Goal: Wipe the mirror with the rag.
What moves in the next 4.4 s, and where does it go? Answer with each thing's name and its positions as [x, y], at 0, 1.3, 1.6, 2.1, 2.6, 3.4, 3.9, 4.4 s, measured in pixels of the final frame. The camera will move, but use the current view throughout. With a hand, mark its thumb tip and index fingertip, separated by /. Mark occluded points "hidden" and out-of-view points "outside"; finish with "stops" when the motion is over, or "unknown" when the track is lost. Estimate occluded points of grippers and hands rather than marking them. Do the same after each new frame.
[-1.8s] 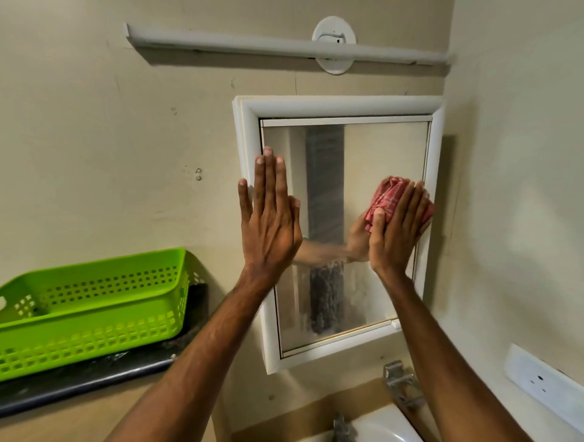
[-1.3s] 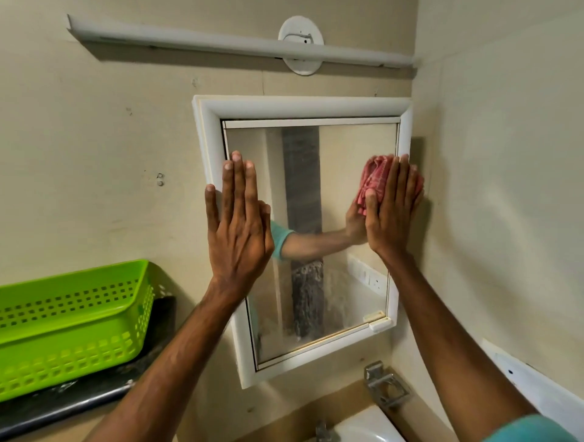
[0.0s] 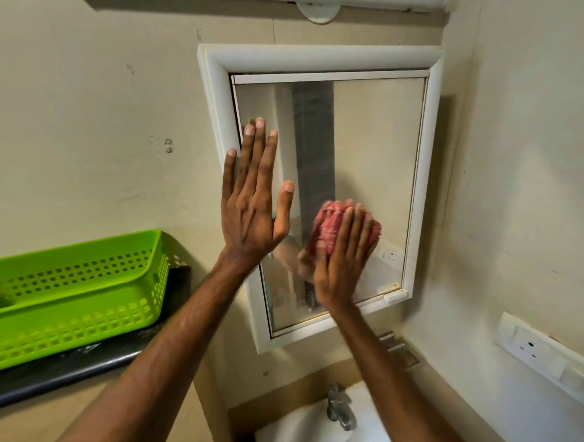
red checked rag: [345, 231] [271, 255] [271, 264] [272, 296] [275, 317] [277, 336] [302, 320] [324, 307]
left hand: [284, 179]/[265, 134] [261, 198]/[213, 155] [266, 206]/[218, 161] [269, 219]/[221, 176] [270, 224]/[224, 184] [270, 230]/[226, 189] [266, 231]/[221, 190] [269, 230]/[225, 192]
right hand: [322, 238]/[353, 212] [233, 278]/[256, 237] [236, 283]/[258, 244] [246, 313]/[271, 275] [250, 332]/[278, 299] [260, 335]/[296, 315] unknown

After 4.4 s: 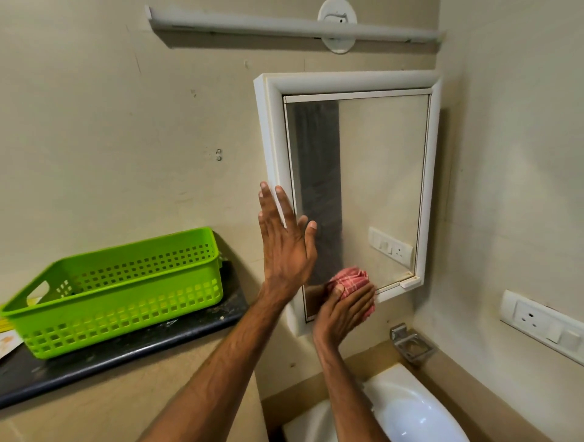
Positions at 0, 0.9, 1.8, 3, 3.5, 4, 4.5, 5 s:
red checked rag: [351, 292] [367, 266] [423, 251] [420, 269] [414, 277] [391, 284] [306, 321] [321, 303]
left hand: [311, 221]/[275, 190] [328, 229]/[288, 206] [330, 225]/[289, 206] [401, 229]/[361, 198] [378, 242]/[358, 199] [367, 249]/[353, 198] [301, 258]/[276, 205] [295, 241]/[271, 209]
right hand: [338, 284]/[369, 283] [355, 265]/[383, 262] [421, 250]/[432, 253] [415, 272]/[435, 270] [405, 278]/[432, 283] [374, 286]/[410, 290] [292, 333]/[321, 310] [312, 313]/[338, 287]

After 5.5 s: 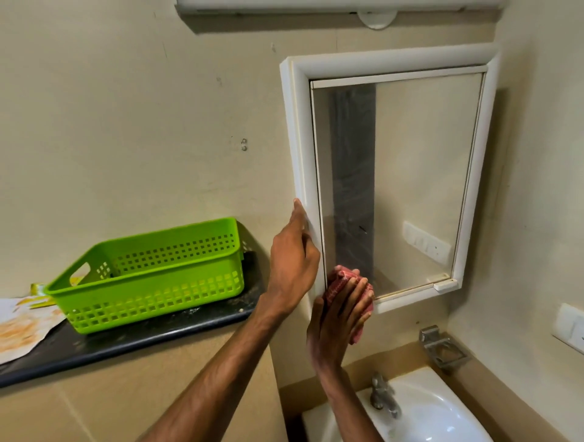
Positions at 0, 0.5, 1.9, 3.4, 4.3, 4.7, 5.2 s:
red checked rag: [349, 299] [347, 170] [389, 228] [426, 181] [446, 257] [461, 114] [481, 85]
left hand: [302, 231]/[296, 194] [299, 171]/[285, 146] [322, 192]/[295, 153] [369, 164]/[356, 109] [360, 171]/[384, 115] [373, 167]/[386, 105] [388, 159]/[402, 110]
right hand: [324, 299]/[357, 283] [308, 178]/[344, 145] [370, 212]/[405, 209] [411, 161]/[441, 158] [433, 242]/[459, 253] [442, 84]/[485, 81] [456, 74]/[489, 45]

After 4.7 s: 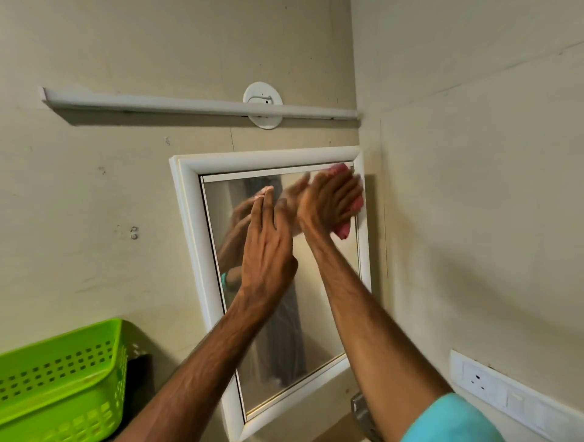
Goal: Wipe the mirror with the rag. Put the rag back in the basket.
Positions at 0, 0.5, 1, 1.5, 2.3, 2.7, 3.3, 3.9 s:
red checked rag: [343, 199] [352, 177] [370, 295] [365, 335] [289, 426] [241, 396] [31, 309] outside
left hand: [272, 251]/[276, 196] [287, 241]/[293, 199] [308, 269]/[313, 250] [303, 291]/[306, 270] [289, 379]/[281, 353] [191, 435]/[191, 377] outside outside
right hand: [324, 175]/[355, 174] [332, 169]/[352, 149] [343, 303]/[371, 284] [357, 333]/[375, 326] [292, 372]/[287, 389] [266, 345]/[248, 346] [76, 238]/[28, 273] [29, 282]/[34, 274]

